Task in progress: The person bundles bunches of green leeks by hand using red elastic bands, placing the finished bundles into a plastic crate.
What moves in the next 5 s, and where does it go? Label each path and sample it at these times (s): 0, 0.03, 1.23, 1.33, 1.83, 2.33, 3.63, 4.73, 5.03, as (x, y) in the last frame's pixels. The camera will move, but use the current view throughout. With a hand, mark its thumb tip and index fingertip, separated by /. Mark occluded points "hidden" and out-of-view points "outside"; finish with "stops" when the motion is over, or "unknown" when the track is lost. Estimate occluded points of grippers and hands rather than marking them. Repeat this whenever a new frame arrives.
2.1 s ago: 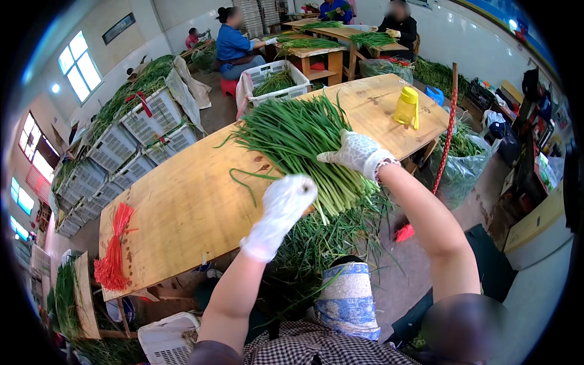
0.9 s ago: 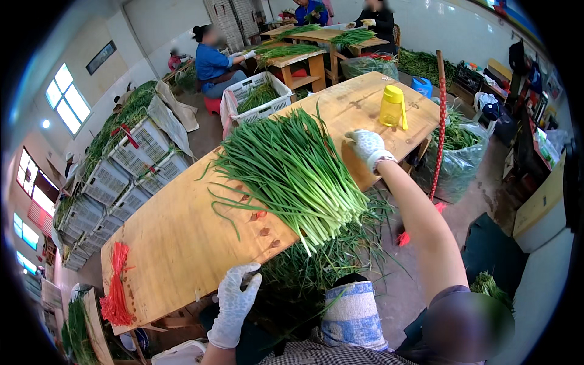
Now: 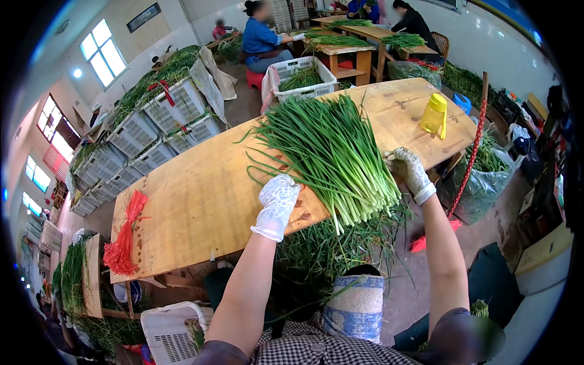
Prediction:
bunch of green leeks: (327, 157) (327, 157) (331, 156) (332, 154) (329, 153) (329, 156) (329, 156) (319, 170) (312, 211)
red tie band: hidden hidden hidden (350, 153) (345, 154) (339, 155) (344, 154) (320, 165) (311, 252)
left hand: (298, 187)/(288, 187) (300, 188)/(290, 188) (351, 155)/(345, 152) (355, 163)/(347, 158) (344, 170)/(341, 152) (343, 160)/(340, 147) (338, 159)/(334, 148) (309, 180)/(316, 172) (304, 254)/(313, 244)
right hand: (397, 153)/(392, 154) (397, 153)/(393, 154) (350, 156)/(347, 153) (354, 158)/(351, 153) (341, 155)/(340, 140) (350, 159)/(350, 138) (346, 158)/(344, 152) (352, 168)/(322, 173) (339, 247)/(314, 242)

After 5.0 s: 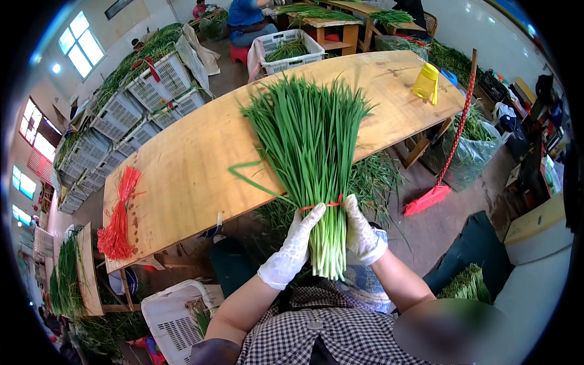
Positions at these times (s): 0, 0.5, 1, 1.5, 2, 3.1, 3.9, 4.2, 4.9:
bunch of green leeks: (315, 169) (274, 152) (140, 114) (125, 126) (204, 144) (209, 161) (206, 164) (219, 162) (227, 134)
red tie band: (323, 204) (308, 212) (182, 183) (176, 183) (200, 153) (209, 171) (202, 185) (199, 189) (190, 202)
left hand: (318, 205)/(323, 197) (287, 201)/(273, 164) (148, 156)/(140, 129) (126, 140)/(113, 118) (159, 130)/(159, 96) (203, 201)/(180, 167) (214, 208)/(197, 187) (216, 194)/(189, 164) (210, 196)/(211, 178)
right hand: (352, 196)/(323, 196) (288, 206)/(296, 159) (155, 167)/(156, 116) (132, 161)/(132, 110) (216, 140)/(208, 138) (213, 165)/(208, 175) (192, 196)/(197, 202) (197, 193)/(201, 204) (241, 229)/(253, 188)

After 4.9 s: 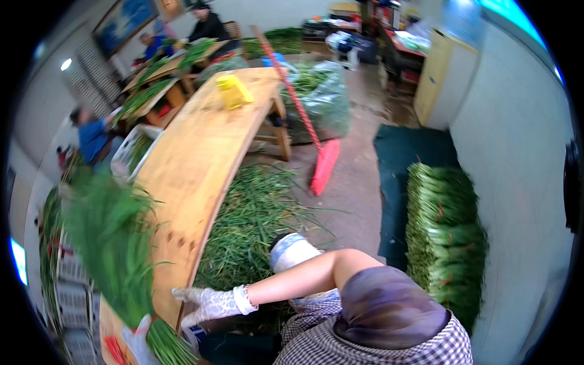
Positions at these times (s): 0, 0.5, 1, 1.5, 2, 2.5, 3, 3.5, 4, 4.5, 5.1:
bunch of green leeks: (123, 265) (377, 131) (458, 225) (451, 218) hidden hidden hidden hidden hidden hidden hidden
red tie band: (141, 327) (372, 158) (447, 219) (440, 211) hidden hidden hidden hidden hidden hidden hidden
red tie band: hidden hidden hidden hidden hidden hidden hidden outside (173, 335) hidden hidden
left hand: (146, 315)/(140, 301) (310, 194)/(282, 161) (254, 219)/(245, 210) (221, 257)/(214, 247) (190, 294)/(175, 286) (204, 345)/(197, 341) outside outside (180, 356)/(168, 357) outside outside
right hand: (184, 322)/(173, 286) (388, 180)/(370, 170) (451, 226)/(450, 239) (444, 223)/(452, 225) (416, 216)/(417, 219) (242, 268)/(230, 260) outside (132, 360)/(126, 362) (165, 299)/(160, 304) (177, 221)/(156, 220) (222, 358)/outside

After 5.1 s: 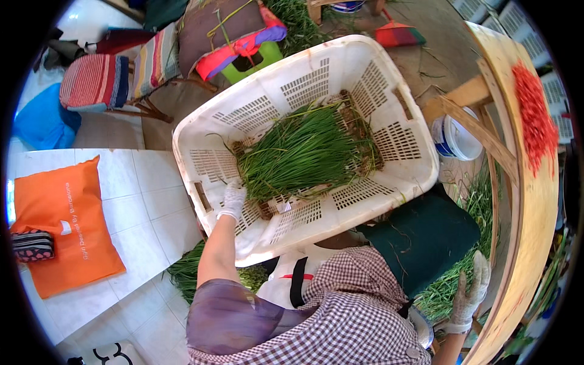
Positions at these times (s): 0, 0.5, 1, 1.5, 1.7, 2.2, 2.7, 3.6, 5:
bunch of green leeks: (299, 153) (299, 153) (296, 152) (295, 157) (295, 157) (303, 155) (308, 159) (321, 158) (524, 280)
left hand: (245, 186)/(241, 179) (279, 206)/(270, 186) (273, 195)/(260, 178) (265, 196)/(262, 186) (248, 184)/(245, 175) (255, 172)/(248, 150) (267, 199)/(259, 184) (342, 194)/(340, 193) (436, 320)/(444, 316)
right hand: (466, 275)/(478, 259) (464, 274)/(474, 258) (465, 280)/(473, 265) (465, 285)/(471, 272) (463, 285)/(467, 273) (465, 298)/(471, 287) (457, 293)/(467, 276) (341, 192)/(343, 188) (500, 331)/(501, 314)

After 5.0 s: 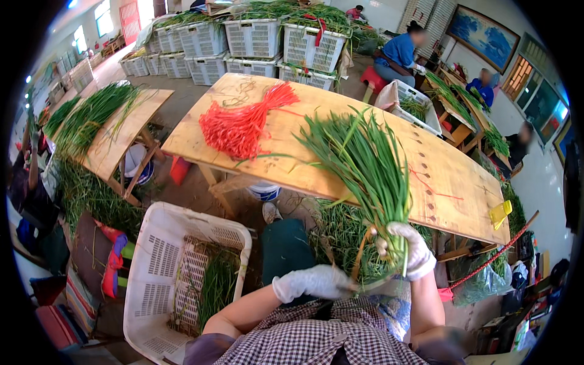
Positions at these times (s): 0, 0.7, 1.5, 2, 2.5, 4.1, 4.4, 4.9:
bunch of green leeks: (370, 178) (374, 198) (362, 207) (441, 91) (414, 100) (348, 271) (330, 232) (337, 235)
left hand: (343, 289)/(352, 278) (352, 263)/(354, 242) (369, 207)/(373, 195) (462, 109)/(461, 99) (424, 29)/(391, 7) (308, 225)/(315, 199) (269, 170)/(273, 187) (276, 186)/(280, 208)
right hand: (391, 225)/(374, 222) (389, 250)/(381, 246) (386, 299)/(356, 291) (429, 142)/(425, 95) (399, 100)/(401, 89) (383, 275)/(378, 261) (419, 269)/(408, 260) (396, 246)/(391, 242)

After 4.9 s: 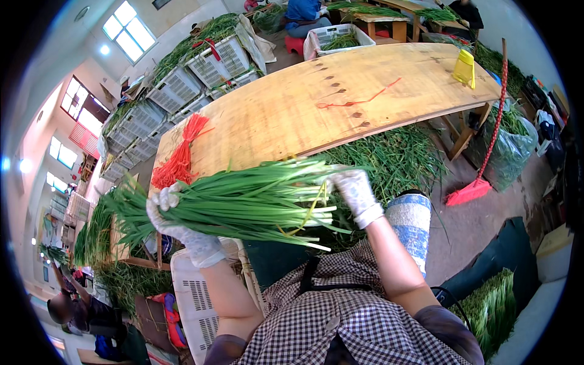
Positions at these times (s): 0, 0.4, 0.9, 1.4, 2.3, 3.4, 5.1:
bunch of green leeks: (228, 203) (218, 205) (219, 206) (222, 204) (209, 218) (218, 223) (214, 200)
left hand: (151, 199)/(160, 208) (141, 219)/(152, 226) (151, 205)/(159, 214) (155, 205)/(163, 213) (145, 225)/(153, 231) (155, 215)/(163, 222) (147, 197)/(153, 199)
right hand: (328, 177)/(324, 176) (328, 194)/(325, 188) (345, 186)/(342, 188) (299, 180)/(296, 172) (350, 177)/(351, 166) (388, 147)/(380, 155) (386, 164)/(384, 162)

